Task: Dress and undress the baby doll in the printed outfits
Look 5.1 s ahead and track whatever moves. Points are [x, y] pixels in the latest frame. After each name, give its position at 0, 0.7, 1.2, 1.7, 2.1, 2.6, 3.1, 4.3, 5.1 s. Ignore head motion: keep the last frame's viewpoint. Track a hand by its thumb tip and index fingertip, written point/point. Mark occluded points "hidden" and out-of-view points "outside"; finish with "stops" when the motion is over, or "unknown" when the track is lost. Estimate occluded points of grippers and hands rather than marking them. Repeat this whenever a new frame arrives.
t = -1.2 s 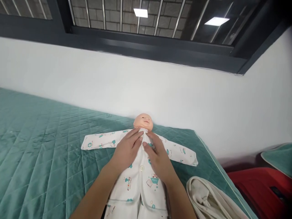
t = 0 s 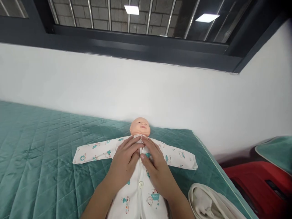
left hand: [137, 151]/[146, 147] [137, 148]/[141, 141] [139, 149]/[141, 139] [140, 155]/[144, 157] [140, 158]/[143, 158] [143, 161]/[143, 161] [144, 164]/[145, 167] [137, 190]/[142, 184] [137, 187]/[142, 181]
right hand: [142, 154]/[142, 138] [144, 151]/[141, 142] [146, 151]/[146, 139] [146, 152]/[146, 144] [143, 156]/[144, 143] [144, 158]/[142, 143] [149, 155]/[147, 143] [139, 181]/[138, 147] [141, 179]/[136, 149]

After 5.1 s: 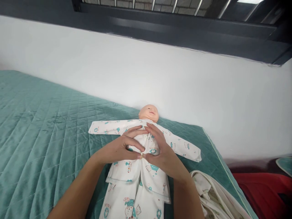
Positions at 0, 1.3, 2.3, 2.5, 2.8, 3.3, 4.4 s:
left hand: [142, 157]/[146, 154] [146, 152]/[154, 141] [139, 138]/[140, 136] [139, 137]/[139, 137] [107, 121]/[107, 120] [124, 125]/[127, 120] [123, 129]/[127, 120]
right hand: [145, 153]/[145, 127] [150, 144]/[148, 129] [158, 132]/[162, 133] [158, 132]/[161, 130] [183, 140]/[181, 131] [166, 136]/[161, 128] [159, 131]/[160, 125]

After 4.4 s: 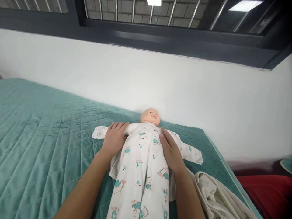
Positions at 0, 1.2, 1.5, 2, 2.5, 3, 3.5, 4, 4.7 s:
baby doll: [145, 155] [145, 155] [145, 155] [145, 155] [145, 154] [150, 155] [157, 155] [147, 154] [148, 154]
white baby shirt with teal print: [144, 157] [143, 156] [143, 156] [116, 151] [111, 150] [114, 150] [119, 149] [114, 149] [117, 150]
left hand: [126, 133]/[130, 124] [124, 130]/[127, 125] [124, 131]/[126, 125] [121, 127]/[125, 124] [120, 125]/[122, 123] [116, 123]/[119, 120] [113, 127]/[118, 123] [119, 128]/[122, 122] [115, 128]/[119, 124]
right hand: [161, 134]/[161, 128] [177, 140]/[174, 135] [181, 143]/[175, 137] [160, 134]/[159, 126] [124, 130]/[124, 126] [127, 129]/[122, 125] [139, 123]/[132, 119] [124, 128]/[121, 120] [171, 142]/[172, 135]

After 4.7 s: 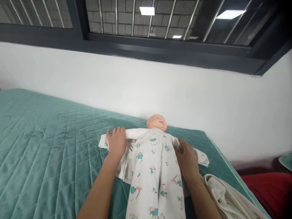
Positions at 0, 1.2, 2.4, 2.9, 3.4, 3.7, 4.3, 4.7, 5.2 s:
baby doll: [155, 161] [150, 161] [145, 157] [144, 161] [149, 160] stops
white baby shirt with teal print: [128, 159] [176, 167] [175, 166] [178, 169] [148, 158] stops
white baby pants with teal print: [156, 181] [156, 181] [156, 181] [156, 181] [156, 181] [151, 187] outside outside outside
left hand: [121, 136]/[125, 131] [180, 151]/[178, 150] [178, 143]/[178, 140] [182, 151]/[182, 147] [156, 136]/[155, 129] [155, 147]/[151, 133] [143, 156]/[143, 153] [124, 172]/[124, 167] [121, 188]/[124, 178]
right hand: [177, 147]/[177, 140] [183, 148]/[183, 144] [193, 146]/[193, 148] [199, 147]/[196, 144] [186, 143]/[183, 137] [159, 150]/[159, 137] [154, 166]/[160, 175] [162, 184]/[172, 194] outside

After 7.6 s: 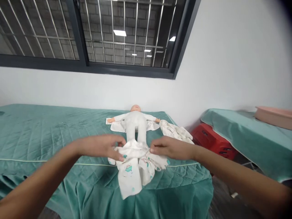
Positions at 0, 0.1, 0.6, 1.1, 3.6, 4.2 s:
baby doll: [136, 122] [136, 122] [136, 122] [136, 122] [89, 113] [85, 114]
white baby pants with teal print: [136, 163] [135, 155] [146, 176] [146, 172] [112, 129] [114, 139]
right hand: [150, 150]/[158, 156] [149, 143]/[160, 150] [166, 162]/[186, 153] [156, 140]/[174, 141] [93, 103]/[96, 103] unknown

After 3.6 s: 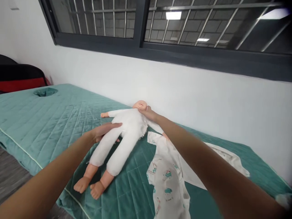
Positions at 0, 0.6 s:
white baby pants with teal print: [168, 182] [172, 216]
left hand: [124, 124]/[125, 132] [171, 182]/[161, 173]

